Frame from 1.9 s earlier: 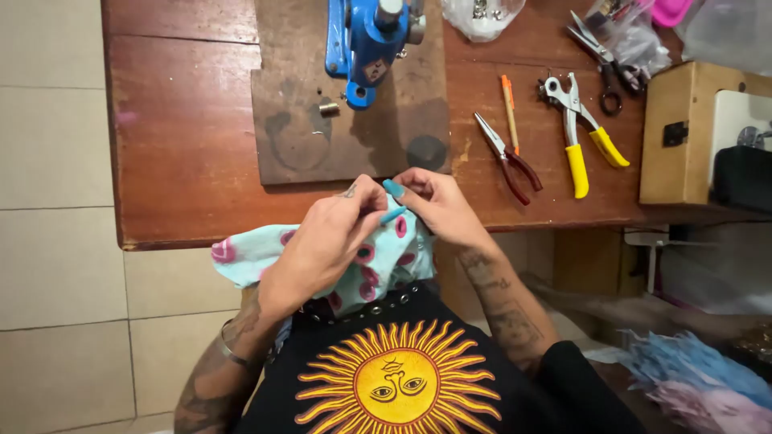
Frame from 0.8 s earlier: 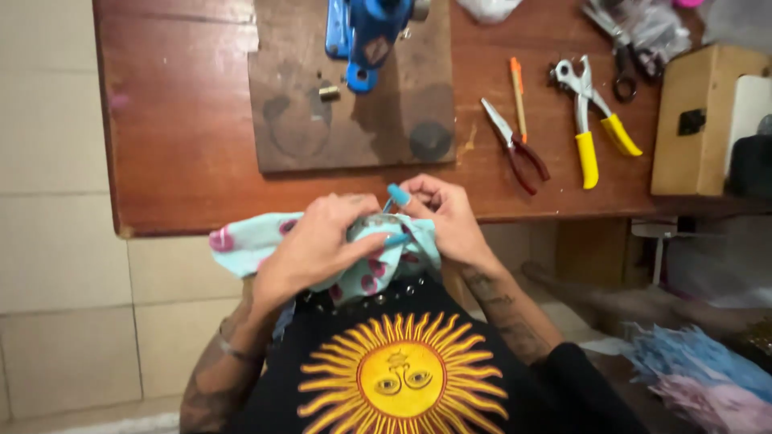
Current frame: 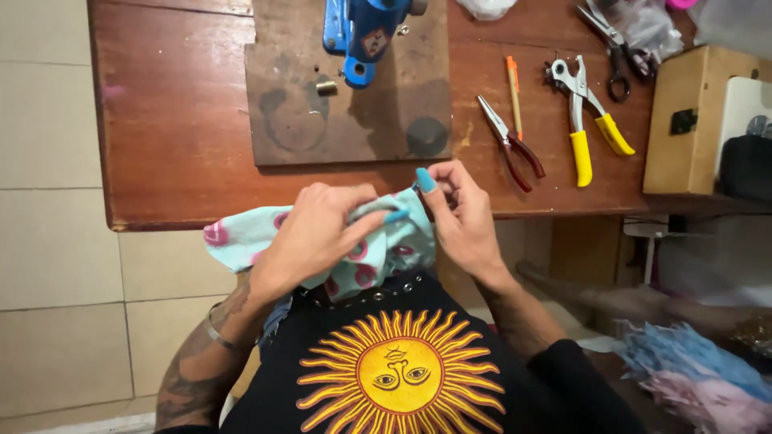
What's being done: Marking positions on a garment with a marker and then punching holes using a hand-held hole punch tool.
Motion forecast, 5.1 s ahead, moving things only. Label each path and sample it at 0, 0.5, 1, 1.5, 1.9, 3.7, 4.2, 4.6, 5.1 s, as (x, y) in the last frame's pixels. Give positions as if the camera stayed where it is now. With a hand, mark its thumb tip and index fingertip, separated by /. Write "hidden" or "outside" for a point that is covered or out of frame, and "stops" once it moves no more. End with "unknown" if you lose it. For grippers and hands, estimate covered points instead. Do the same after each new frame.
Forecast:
mint garment with pink eyelets: (368, 251) (365, 258) (368, 259) (367, 260) (365, 261) (362, 238) (359, 235) (355, 229) (350, 231)
left hand: (389, 217)/(370, 223) (397, 232)/(366, 230) (398, 234)/(376, 225) (402, 243)/(377, 231) (399, 244)/(372, 237) (374, 217)/(361, 226) (377, 218)/(366, 226) (376, 211)/(366, 218) (376, 198)/(365, 209)
right hand: (426, 183)/(423, 182) (392, 219)/(394, 221) (434, 217)/(397, 225) (397, 216)/(396, 227) (398, 218)/(401, 226) outside/(563, 14) unknown

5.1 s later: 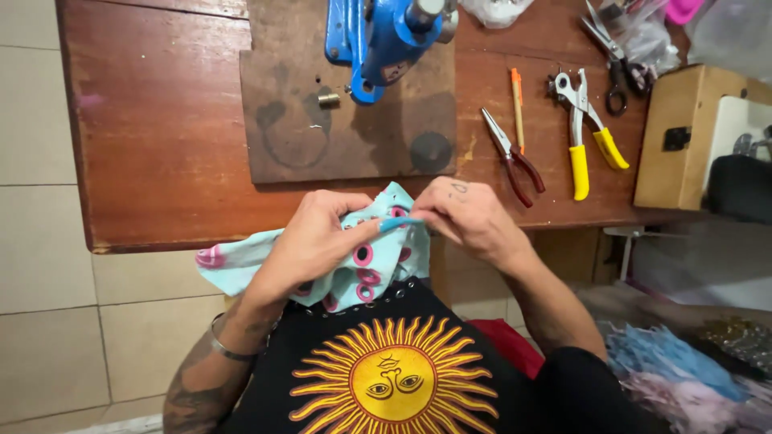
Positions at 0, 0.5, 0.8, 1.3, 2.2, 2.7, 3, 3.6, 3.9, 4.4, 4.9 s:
mint garment with pink eyelets: (359, 259) (355, 271) (351, 280) (346, 282) (344, 285) (342, 283) (339, 281) stops
left hand: (387, 226)/(375, 237) (385, 224)/(367, 239) (381, 227)/(362, 243) (373, 228)/(358, 246) (378, 227)/(355, 250) (383, 235)/(369, 249) (379, 231)/(369, 243) (378, 239)/(370, 250) (381, 244)/(373, 253) (377, 238)/(370, 247) (376, 237)/(368, 247)
right hand: (416, 212)/(414, 208) (400, 203)/(404, 214) (393, 212)/(399, 219) (384, 212)/(392, 215) (379, 218)/(388, 220) (381, 220)/(385, 222) (395, 209)/(401, 218) (383, 221)/(394, 225) stops

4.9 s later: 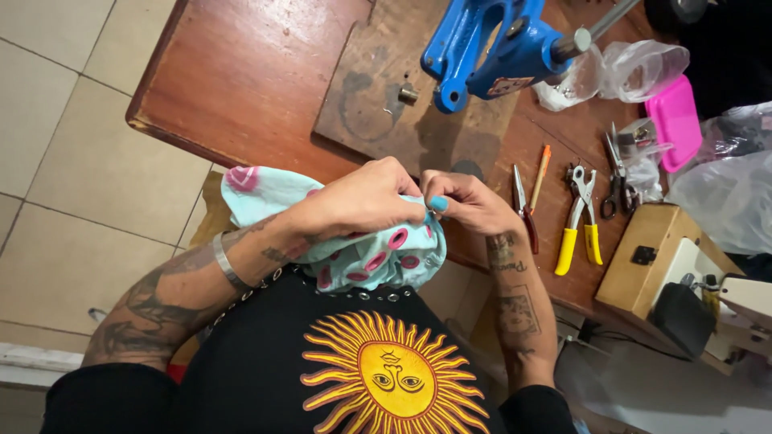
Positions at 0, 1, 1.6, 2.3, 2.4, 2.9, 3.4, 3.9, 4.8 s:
mint garment with pink eyelets: (362, 251) (367, 256) (371, 261) (373, 254) (369, 256) (375, 255) (378, 248) (386, 255) (399, 234)
left hand: (422, 219)/(407, 227) (421, 227)/(416, 231) (423, 217)/(413, 223) (388, 232)/(367, 242) (388, 237)/(368, 247) (396, 244)/(378, 253) (401, 245)/(389, 252) (404, 245)/(390, 253) (440, 220)/(434, 227)
right hand: (432, 204)/(435, 217) (431, 216)/(424, 220) (425, 208)/(419, 215) (418, 116)/(413, 92) (418, 106)/(416, 86) (413, 109)/(428, 81) (447, 152)/(458, 142) (470, 95)/(479, 101) (457, 198)/(424, 200)

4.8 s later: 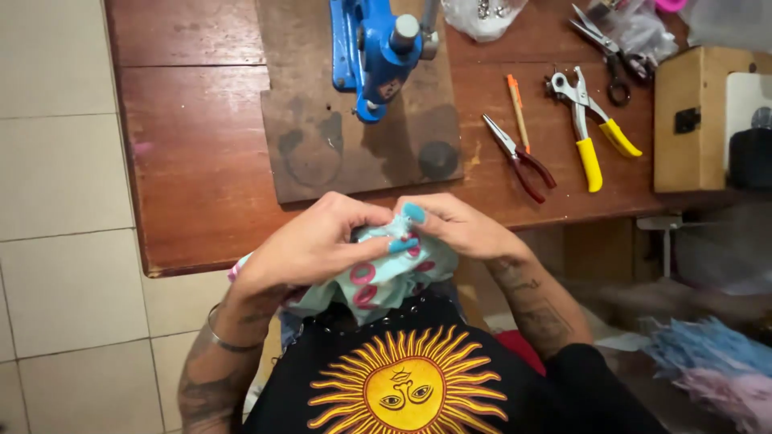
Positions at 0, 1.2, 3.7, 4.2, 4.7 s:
mint garment with pink eyelets: (372, 272) (359, 214) (355, 210) (356, 205) (366, 215)
metal lever of blue hand press: (429, 17) (429, 17) (368, 162) (514, 43) (448, 3)
left hand: (396, 247)/(396, 253) (343, 104)/(338, 128) (341, 109)/(341, 125) (340, 106)/(342, 120) (367, 133)/(363, 132)
right hand: (410, 211)/(389, 222) (395, 86)/(395, 114) (474, 383)/(451, 360) (540, 142)/(563, 158) (452, 24)/(450, 22)

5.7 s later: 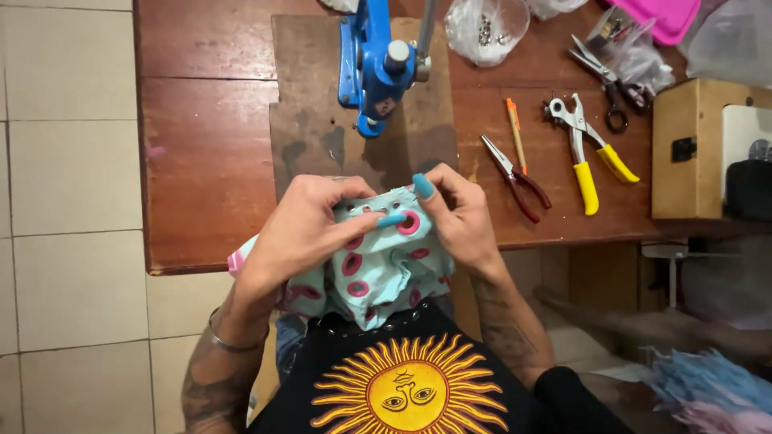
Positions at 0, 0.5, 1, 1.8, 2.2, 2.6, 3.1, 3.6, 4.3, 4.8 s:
mint garment with pink eyelets: (374, 259) (376, 275) (387, 282) (383, 288) (398, 318) (437, 339) (472, 369) (448, 384) (464, 375) (495, 391)
left hand: (381, 219)/(375, 215) (383, 239)/(376, 246) (377, 255)/(369, 256) (285, 304)/(277, 290) (272, 354)/(279, 361) (391, 375)/(401, 376) (376, 355)/(382, 345) (329, 384)/(319, 358) (409, 416)/(419, 383) (368, 391)/(353, 396)
right hand: (418, 185)/(410, 193) (397, 216)/(400, 222) (434, 210)/(434, 230) (476, 229)/(471, 239) (539, 250)/(527, 255) (617, 305)/(594, 298) (681, 347)/(645, 335) (635, 328)/(615, 331) (639, 338)/(607, 337) (760, 394)/(711, 371)

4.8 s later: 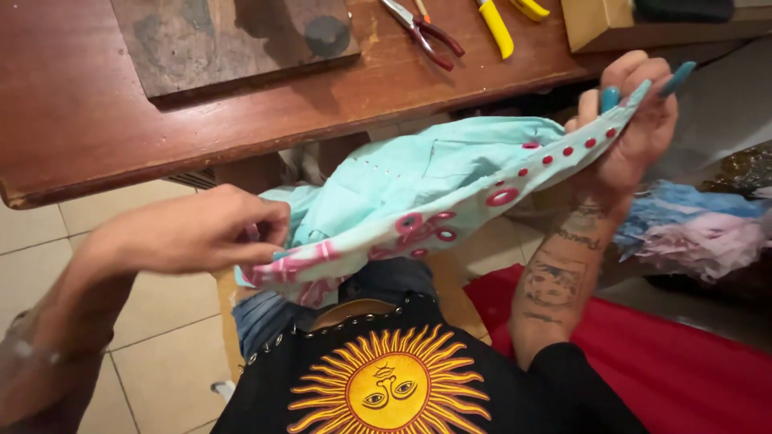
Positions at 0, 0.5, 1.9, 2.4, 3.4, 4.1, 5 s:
mint garment with pink eyelets: (410, 199) (383, 220) (352, 215) (540, 205) (463, 226) (371, 238) (269, 153)
left hand: (282, 253)/(266, 263) (324, 299)/(328, 288) (325, 152)/(318, 152) (420, 140)/(400, 150) (277, 292)/(288, 294) outside/(8, 349) (73, 63)/(76, 82)
right hand: (668, 84)/(624, 104) (543, 107)/(524, 127) (487, 163)/(486, 167) outside outside (703, 134)/(705, 142) (416, 0)/(427, 9)

